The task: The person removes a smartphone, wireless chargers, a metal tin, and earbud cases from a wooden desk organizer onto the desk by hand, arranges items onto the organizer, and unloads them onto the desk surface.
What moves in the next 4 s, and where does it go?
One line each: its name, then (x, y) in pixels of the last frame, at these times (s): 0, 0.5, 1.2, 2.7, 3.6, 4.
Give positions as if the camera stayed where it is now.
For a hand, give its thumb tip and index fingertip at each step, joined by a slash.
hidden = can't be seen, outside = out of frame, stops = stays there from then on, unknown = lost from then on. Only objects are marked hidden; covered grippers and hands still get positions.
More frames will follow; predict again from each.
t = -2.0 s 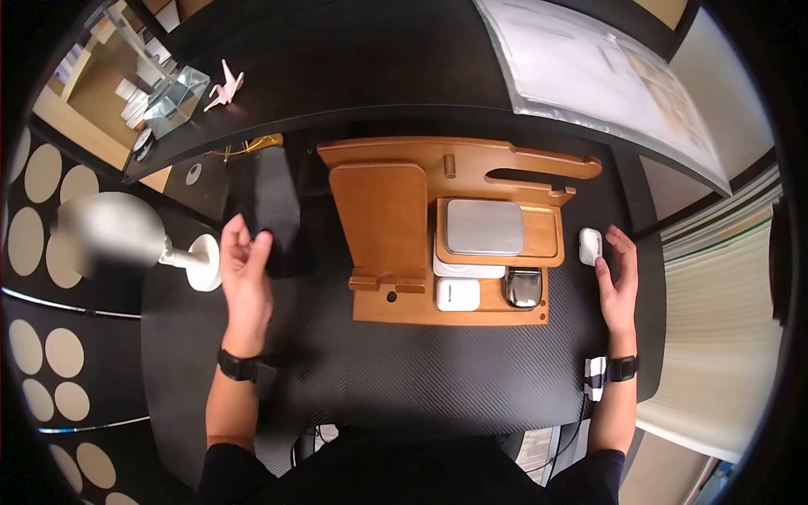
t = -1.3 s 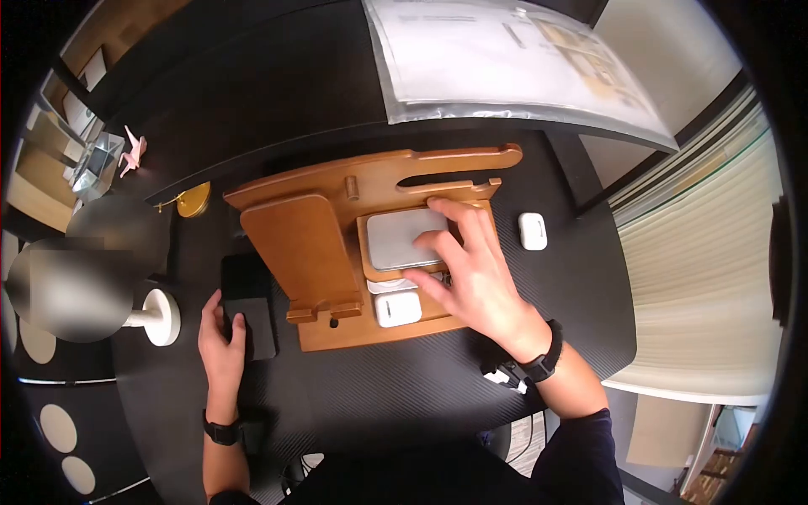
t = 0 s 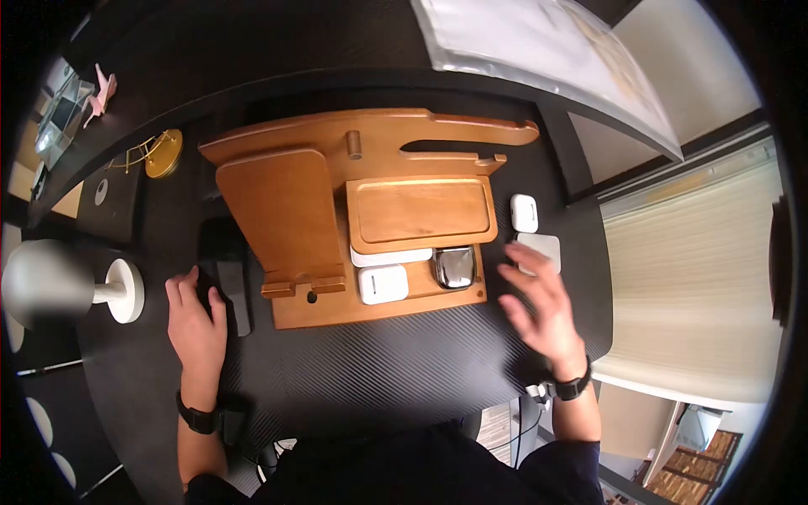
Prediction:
glossy dark earbud case: (453, 266) (464, 285) (538, 301) stops
white wireless charging power bank: (391, 256) (391, 256) (391, 256) (391, 260) (449, 308) (454, 345)
left hand: (208, 290)/(193, 269) (195, 286)/(181, 268) stops
right hand: (502, 301)/(503, 272) (458, 318)/(453, 282) (500, 346)/(503, 307) (400, 291)/(408, 248) (466, 339)/(459, 306) (473, 373)/(462, 344)

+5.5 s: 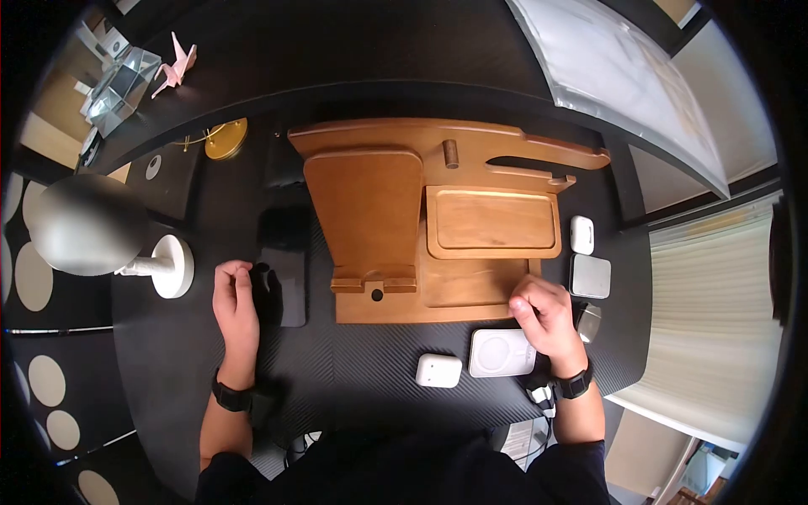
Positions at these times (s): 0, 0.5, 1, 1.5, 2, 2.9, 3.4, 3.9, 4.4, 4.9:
white wireless charging power bank: (502, 352) (502, 352) (502, 352) (502, 352) (502, 352) (492, 221) (481, 217) stops
right hand: (508, 299)/(519, 310) (504, 298)/(513, 308) (499, 299)/(509, 307) (499, 300)/(510, 304) (509, 381)/(515, 339) (508, 260)/(501, 227) (500, 256)/(489, 221) (517, 253)/(508, 222) (580, 236)/(588, 215) (560, 239)/(579, 217)

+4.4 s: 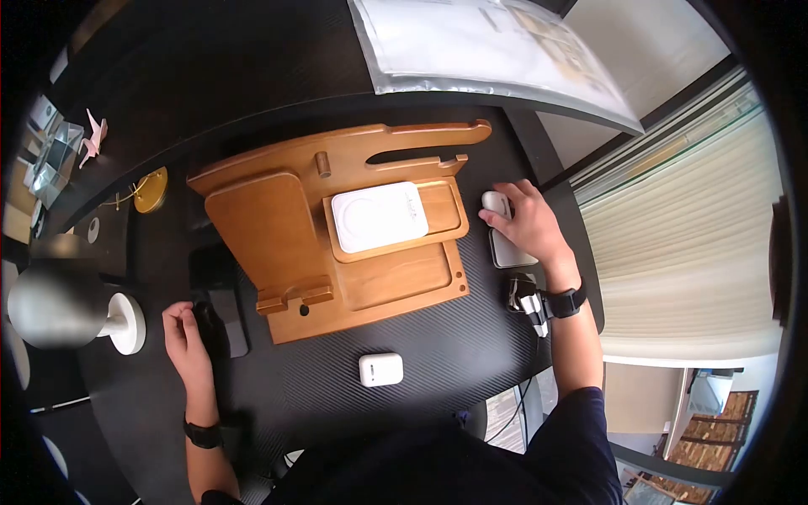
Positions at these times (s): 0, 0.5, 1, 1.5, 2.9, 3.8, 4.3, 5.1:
small white charger block: (380, 369) (380, 369) (380, 369) (380, 369) (380, 369) (456, 208) (438, 203) (439, 203)
white earbud case: (496, 205) (469, 204) (442, 201) (461, 209) (478, 215) (483, 222) stops
right hand: (492, 210)/(497, 189) (461, 217)/(475, 191) (452, 225)/(449, 192) (457, 237)/(471, 201) (487, 239)/(489, 213) (449, 229)/(470, 205) (460, 230)/(452, 199) (480, 241)/(490, 211)

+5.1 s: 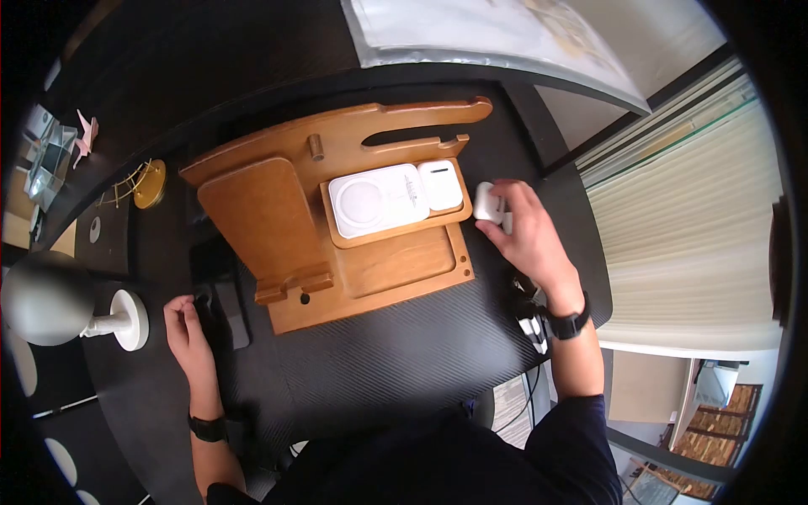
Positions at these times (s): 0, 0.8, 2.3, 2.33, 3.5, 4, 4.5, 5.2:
silver metal tin: (509, 226) (509, 226) (509, 226) (509, 226) (509, 226) (509, 226) (473, 247) (358, 249)
white earbud case: (489, 203) (364, 270) (359, 275) (359, 275) (475, 256) (567, 233) (552, 235) (552, 235)
right hand: (485, 224)/(494, 193) (376, 298)/(372, 272) (424, 308)/(387, 295) (418, 306)/(382, 291) (474, 271)/(472, 239) (560, 239)/(564, 215) (489, 276)/(491, 237) (396, 280)/(385, 242)

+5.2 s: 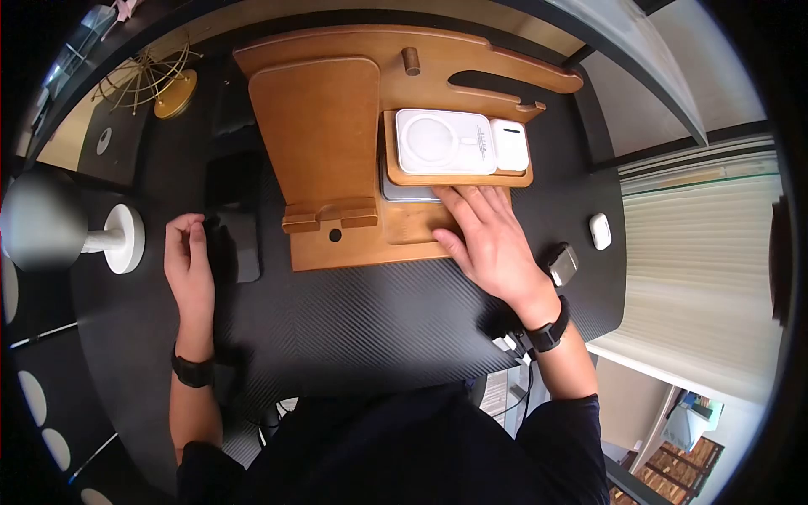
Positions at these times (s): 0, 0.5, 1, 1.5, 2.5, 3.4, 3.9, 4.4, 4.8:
glossy dark earbud case: (561, 265) (561, 265) (561, 265) (561, 265) (561, 265) (488, 226) (483, 214) stops
white earbud case: (600, 231) (600, 231) (562, 236) (452, 225) (410, 224) stops
right hand: (444, 234)/(443, 191) (581, 251)/(567, 226) (554, 254)/(572, 228) (446, 258)/(465, 226) (473, 256)/(460, 224) (476, 258)/(489, 217) (485, 245)/(491, 205) (468, 260)/(474, 203) (453, 251)/(458, 200)

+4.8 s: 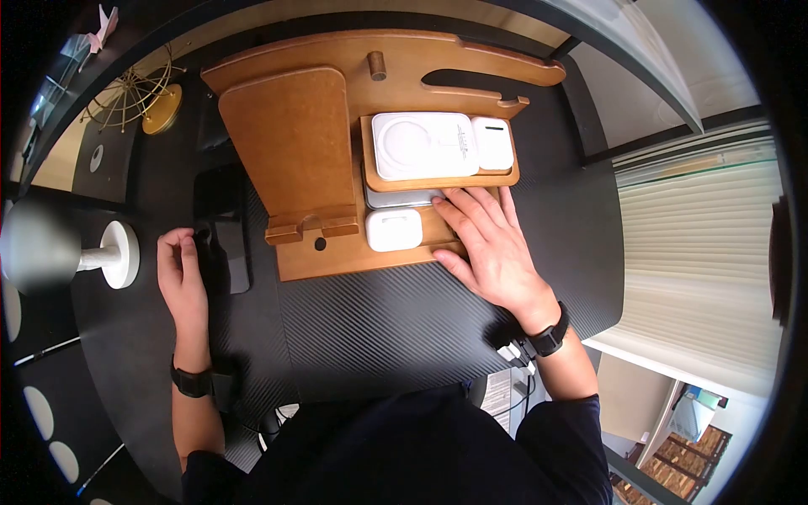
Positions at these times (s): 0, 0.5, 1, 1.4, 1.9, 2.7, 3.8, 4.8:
black smartphone: (222, 229) (222, 229) (222, 229) (220, 223) (205, 259) (293, 144) (294, 138) (294, 138)
left hand: (184, 239)/(189, 236) (184, 239)/(189, 235) (189, 238)/(189, 232) (238, 249)/(183, 206) (183, 252)/(181, 242) (259, 172)/(245, 140) (222, 216)/(232, 209) (235, 221)/(238, 213)
right hand: (439, 254)/(442, 203) (471, 245)/(481, 191) (484, 243)/(501, 181) (518, 204)/(521, 169) (517, 202)/(522, 169) (512, 203)/(515, 175) (561, 182)/(543, 166) (546, 183)/(535, 168)

